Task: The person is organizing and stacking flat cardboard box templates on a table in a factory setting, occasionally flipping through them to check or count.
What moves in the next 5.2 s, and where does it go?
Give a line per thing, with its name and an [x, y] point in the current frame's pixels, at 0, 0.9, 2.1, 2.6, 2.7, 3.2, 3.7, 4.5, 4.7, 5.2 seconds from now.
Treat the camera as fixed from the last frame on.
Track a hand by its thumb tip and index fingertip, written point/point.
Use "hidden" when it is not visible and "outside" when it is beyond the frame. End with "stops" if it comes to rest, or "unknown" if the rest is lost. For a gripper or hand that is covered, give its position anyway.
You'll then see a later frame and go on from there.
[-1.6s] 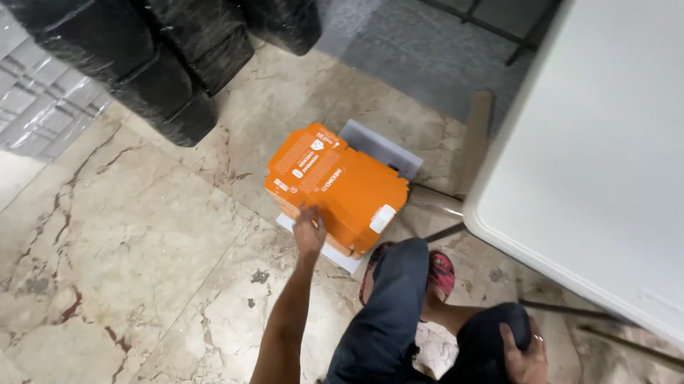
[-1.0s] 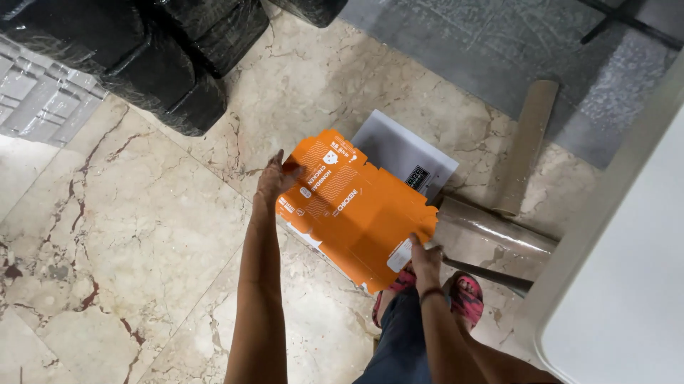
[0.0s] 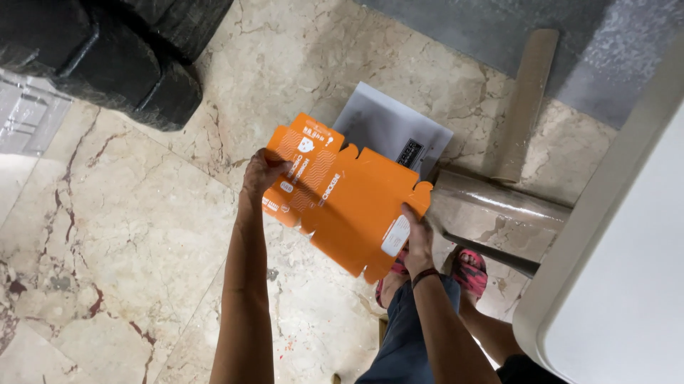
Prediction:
bundle of flat orange cardboard box templates: [346, 196] [346, 211] [350, 204] [385, 249] [407, 275] outside outside outside outside outside
left hand: [297, 165]/[274, 154] [285, 193]/[259, 179] [293, 181]/[272, 167] [307, 201]/[271, 179] [294, 230]/[265, 201] outside/[348, 344] outside outside outside outside
right hand: [395, 200]/[407, 211] [396, 210]/[416, 211] [404, 221]/[417, 226] [436, 285]/[430, 271] [486, 315]/[456, 301] outside outside unknown

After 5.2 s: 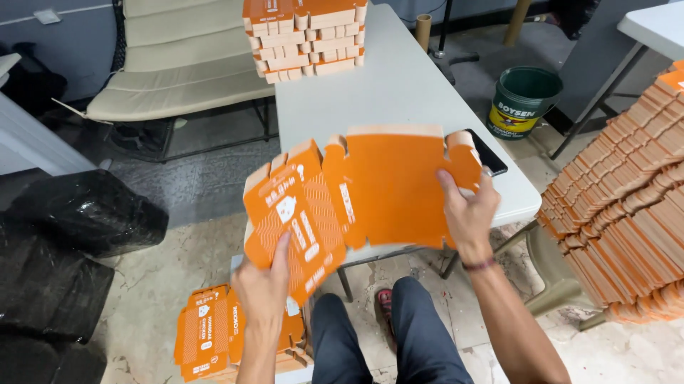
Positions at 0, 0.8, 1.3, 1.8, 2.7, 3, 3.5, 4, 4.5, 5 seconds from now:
bundle of flat orange cardboard box templates: [363, 203] [363, 355] [367, 364] [366, 376] [354, 381] outside [349, 375] stops
left hand: [285, 240]/[275, 256] [284, 369]/[281, 376] [295, 372]/[289, 368] [334, 307]/[348, 324] [285, 331]/[299, 356] [272, 345]/[292, 371] stops
right hand: [443, 173]/[457, 169] [388, 287]/[405, 270] [375, 290]/[399, 301] [359, 338]/[393, 318] [411, 367]/[392, 348] [406, 371]/[390, 363] [402, 354]/[382, 340] [401, 362]/[380, 336] [399, 374]/[382, 343] [395, 343]/[378, 338]

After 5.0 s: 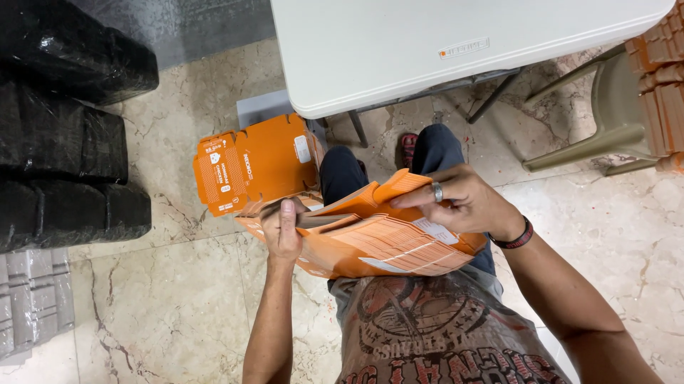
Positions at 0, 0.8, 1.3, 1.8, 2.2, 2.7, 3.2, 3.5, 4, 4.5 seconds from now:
left hand: [283, 203]/[303, 222] [290, 204]/[309, 222] [290, 202]/[308, 220] [293, 202]/[312, 220] [294, 203]/[313, 218] [294, 198]/[315, 213] [295, 200]/[316, 213] [296, 200]/[316, 215] stops
right hand: [416, 208]/[397, 203] [417, 201]/[398, 198] [415, 234]/[399, 200] [416, 216]/[394, 199] [413, 233]/[396, 195] [409, 201]/[395, 197] [409, 230]/[395, 192] [408, 207]/[397, 187] [405, 230]/[392, 195] [405, 214]/[389, 199]

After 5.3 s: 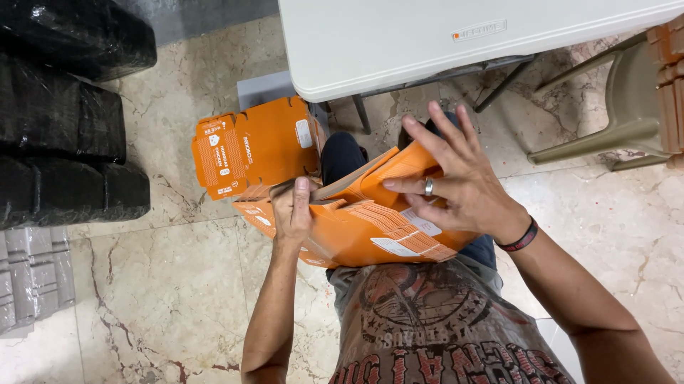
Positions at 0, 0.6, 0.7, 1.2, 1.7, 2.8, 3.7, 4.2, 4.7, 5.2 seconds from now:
left hand: [303, 183]/[319, 197] [302, 185]/[320, 196] [302, 185]/[320, 195] [302, 184]/[319, 196] [304, 183]/[322, 195] [306, 181]/[321, 192] [305, 182]/[321, 194] [307, 183]/[322, 197] [305, 184]/[322, 197] [335, 139]/[343, 160]
right hand: [403, 194]/[383, 181] [401, 220]/[389, 184] [402, 217]/[390, 184] [398, 197]/[379, 187] [397, 221]/[387, 188] [392, 223]/[379, 191] [388, 209]/[380, 191] [387, 207]/[379, 198] [387, 225]/[377, 197] [413, 184]/[409, 162]

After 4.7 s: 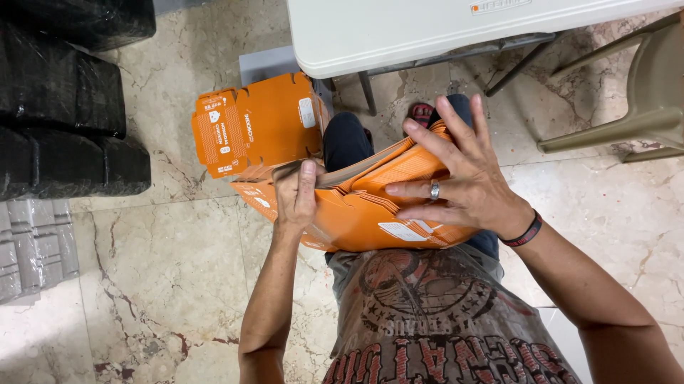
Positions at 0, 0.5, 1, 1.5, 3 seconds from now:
bundle of flat orange cardboard box templates: [360, 199] [365, 198] [394, 174] [437, 175] outside
left hand: [308, 166]/[325, 180] [341, 119]/[348, 141] [390, 135]/[389, 120] unknown
right hand: [392, 212]/[384, 183] [421, 169]/[418, 146] [464, 177]/[508, 139] [529, 179]/[533, 173] outside

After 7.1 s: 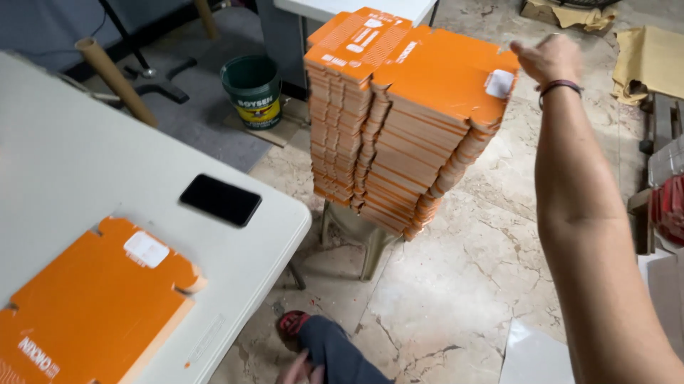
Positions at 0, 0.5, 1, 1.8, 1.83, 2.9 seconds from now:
thin bundle of flat orange cardboard box templates: [415, 62] [415, 69] [415, 72] [417, 54] [417, 53] [427, 180]
left hand: [325, 365]/[311, 349] [433, 128]/[429, 105] [428, 131]/[418, 109] [433, 90]/[430, 78] [429, 90]/[430, 77] [247, 172]/[240, 142]
right hand: [511, 44]/[531, 67] [498, 63]/[517, 70] [498, 69]/[522, 73] [552, 33]/[542, 53] [554, 37]/[543, 59] [537, 227]/[528, 203]

